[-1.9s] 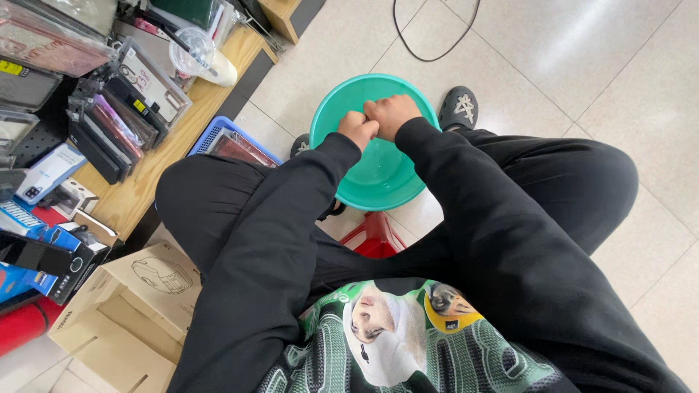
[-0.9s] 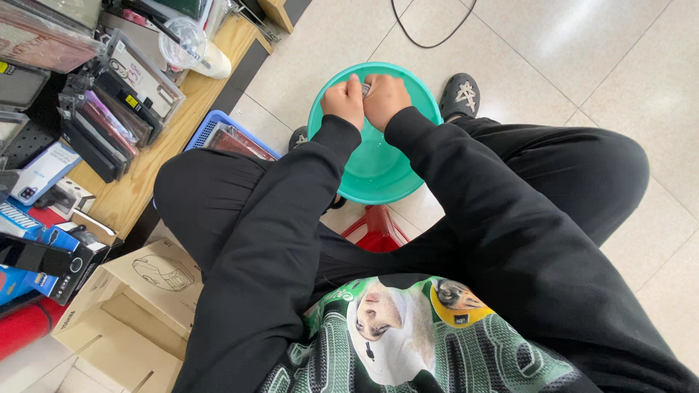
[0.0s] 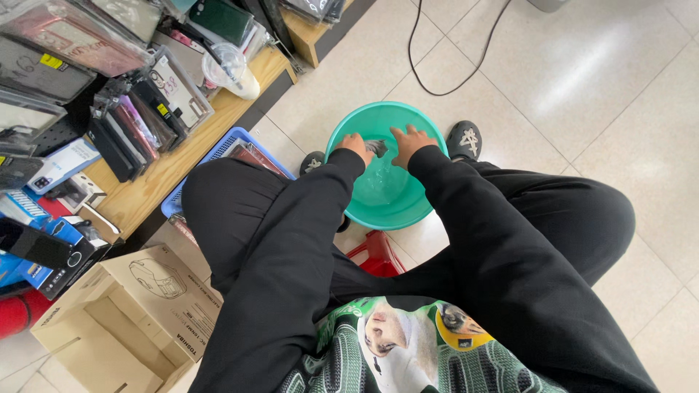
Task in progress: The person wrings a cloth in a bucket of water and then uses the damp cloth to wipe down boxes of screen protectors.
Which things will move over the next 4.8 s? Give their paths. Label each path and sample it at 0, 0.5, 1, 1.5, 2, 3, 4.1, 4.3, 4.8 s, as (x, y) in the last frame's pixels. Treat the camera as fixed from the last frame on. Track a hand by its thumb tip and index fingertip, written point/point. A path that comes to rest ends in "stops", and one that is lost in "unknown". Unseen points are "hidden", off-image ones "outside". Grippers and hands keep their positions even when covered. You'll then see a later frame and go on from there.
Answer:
gray cloth: (376, 146) (370, 119) (350, 72) (347, 44) (373, 41) (358, 32) outside outside (417, 13)
green plastic bucket: (387, 166) (386, 158) (372, 112) (360, 71) (357, 79) stops
left hand: (373, 152)/(357, 145) (368, 126)/(352, 122) (350, 80)/(335, 83) (342, 57)/(332, 49) (363, 59)/(358, 42) (347, 26)/outside outside (325, 16)/(321, 34) (432, 10)/(401, 5)
right hand: (393, 163)/(392, 128) (388, 126)/(393, 107) (377, 84)/(378, 61) (362, 44)/(361, 14) (389, 26)/(395, 25) (380, 16)/(382, 2) outside outside outside

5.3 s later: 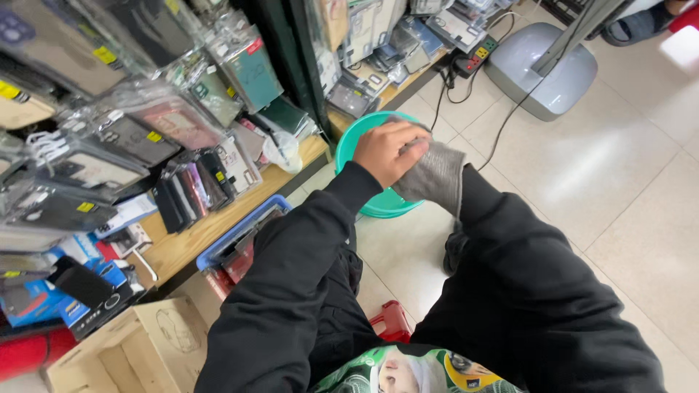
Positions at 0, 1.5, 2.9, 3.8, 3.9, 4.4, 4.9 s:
gray cloth: (431, 172) (332, 222) (202, 243) (158, 215) (160, 221) (160, 240) (224, 221)
left hand: (429, 147)/(430, 139) (252, 271)/(224, 239) (133, 268)/(135, 262) (81, 253)/(79, 246) (82, 259)/(85, 251) (93, 286)/(88, 269) (216, 214)/(208, 205)
right hand: (388, 163)/(403, 166) (337, 218)/(341, 229) (227, 217)/(206, 196) (210, 153)/(205, 147) (212, 162)/(203, 152) (214, 180)/(201, 173) (202, 218)/(189, 196)

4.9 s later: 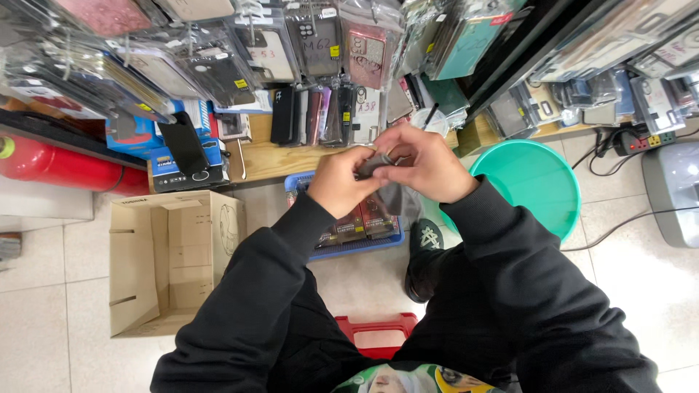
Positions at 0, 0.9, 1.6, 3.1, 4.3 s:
gray cloth: (391, 188) (345, 200) (338, 189) (342, 164) (341, 172)
left hand: (385, 175)/(378, 161) (316, 178)/(299, 168) (346, 177)/(337, 166) (244, 159)/(233, 154) (291, 164)/(279, 160)
right hand: (378, 175)/(378, 146) (383, 168)/(386, 154) (344, 182)/(336, 154) (428, 141)/(434, 130) (389, 150)/(399, 145)

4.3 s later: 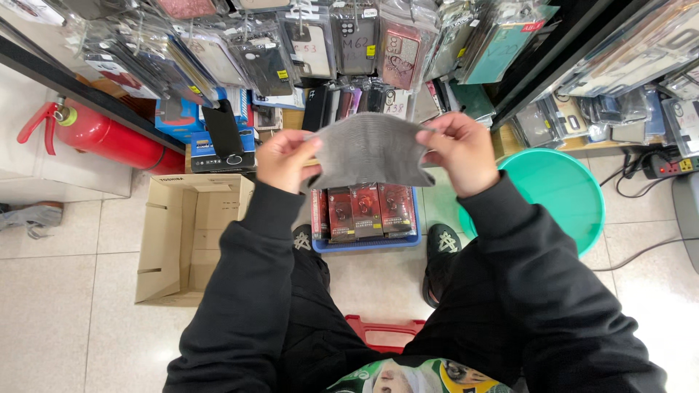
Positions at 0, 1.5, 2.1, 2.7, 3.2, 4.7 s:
gray cloth: (369, 152) (366, 171) (354, 161) (381, 203) (351, 165) (372, 181)
left hand: (325, 139)/(314, 135) (356, 159)/(351, 147) (327, 155)/(325, 139) (381, 183)/(367, 184) (313, 141)/(312, 155) (341, 138)/(334, 138)
right hand: (417, 135)/(426, 131) (384, 165)/(388, 145) (394, 160)/(390, 155) (379, 181)/(378, 151) (392, 162)/(389, 163) (420, 145)/(374, 141)

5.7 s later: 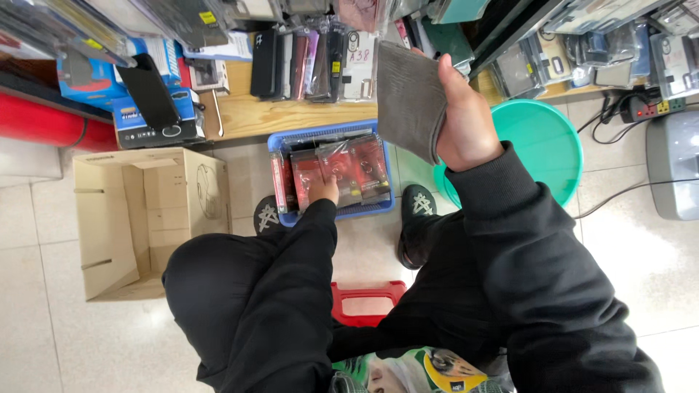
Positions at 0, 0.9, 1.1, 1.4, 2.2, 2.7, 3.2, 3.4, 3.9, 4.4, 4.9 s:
gray cloth: (410, 100) (376, 104) (364, 128) (326, 145) (417, 98) (309, 191) (386, 112) (405, 100) (319, 179) (385, 119) (294, 253)
red screen protector box: (340, 175) (286, 59) (283, 87) (284, 86) (361, 178) (318, 138) (360, 190) (348, 176) (323, 161) (362, 208) (278, 149)
left hand: (331, 174)/(319, 172) (284, 106)/(273, 68) (279, 135)/(267, 77) (236, 111)/(265, 73) (329, 188)/(366, 140) (265, 145)/(319, 128) (349, 195)/(361, 144) (324, 182)/(345, 116) (290, 147)/(313, 114) (357, 214)/(367, 147) (243, 146)/(245, 97)
right hand: (446, 58)/(409, 52) (407, 68)/(391, 72) (401, 99)/(370, 95) (322, 250)/(292, 172) (474, 82)/(425, 42) (296, 243)/(278, 174) (426, 113)/(391, 54) (441, 76)/(434, 72) (318, 237)/(302, 163) (434, 110)/(389, 66) (321, 330)/(266, 262)

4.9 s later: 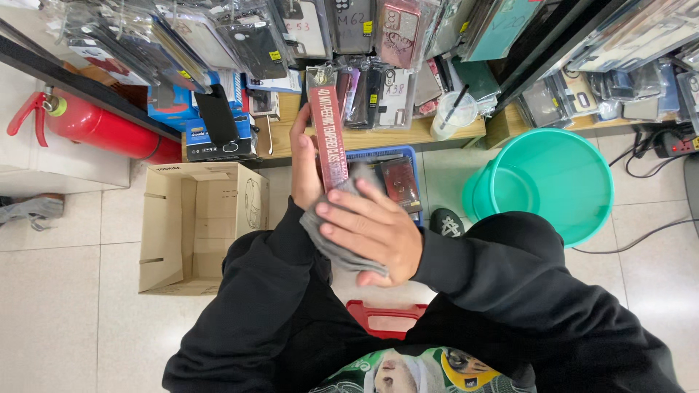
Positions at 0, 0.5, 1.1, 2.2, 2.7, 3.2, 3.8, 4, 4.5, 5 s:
gray cloth: (344, 224) (385, 150) (355, 204) (402, 158) (367, 168) (421, 125) (354, 193) (380, 161) (372, 188) (379, 170)
red screen protector box: (331, 147) (377, 198) (334, 145) (342, 155) (362, 181) (387, 196) (322, 158) (351, 184) (304, 138) (342, 171)
left hand: (308, 138)/(309, 104) (367, 166)/(364, 123) (314, 135)/(304, 105) (328, 154)/(335, 117) (335, 165)/(359, 148) (379, 205)/(392, 166) (301, 139)/(302, 117) (335, 156)/(336, 125) (276, 130)/(301, 114) (326, 152)/(319, 117)
right hand: (363, 290)/(319, 231) (396, 191)/(375, 128) (356, 266)/(323, 212) (439, 158)/(392, 113) (354, 218)/(345, 160) (460, 108)/(417, 88) (372, 240)/(346, 181) (392, 205)/(375, 143) (394, 250)/(354, 191) (393, 208)/(375, 149)

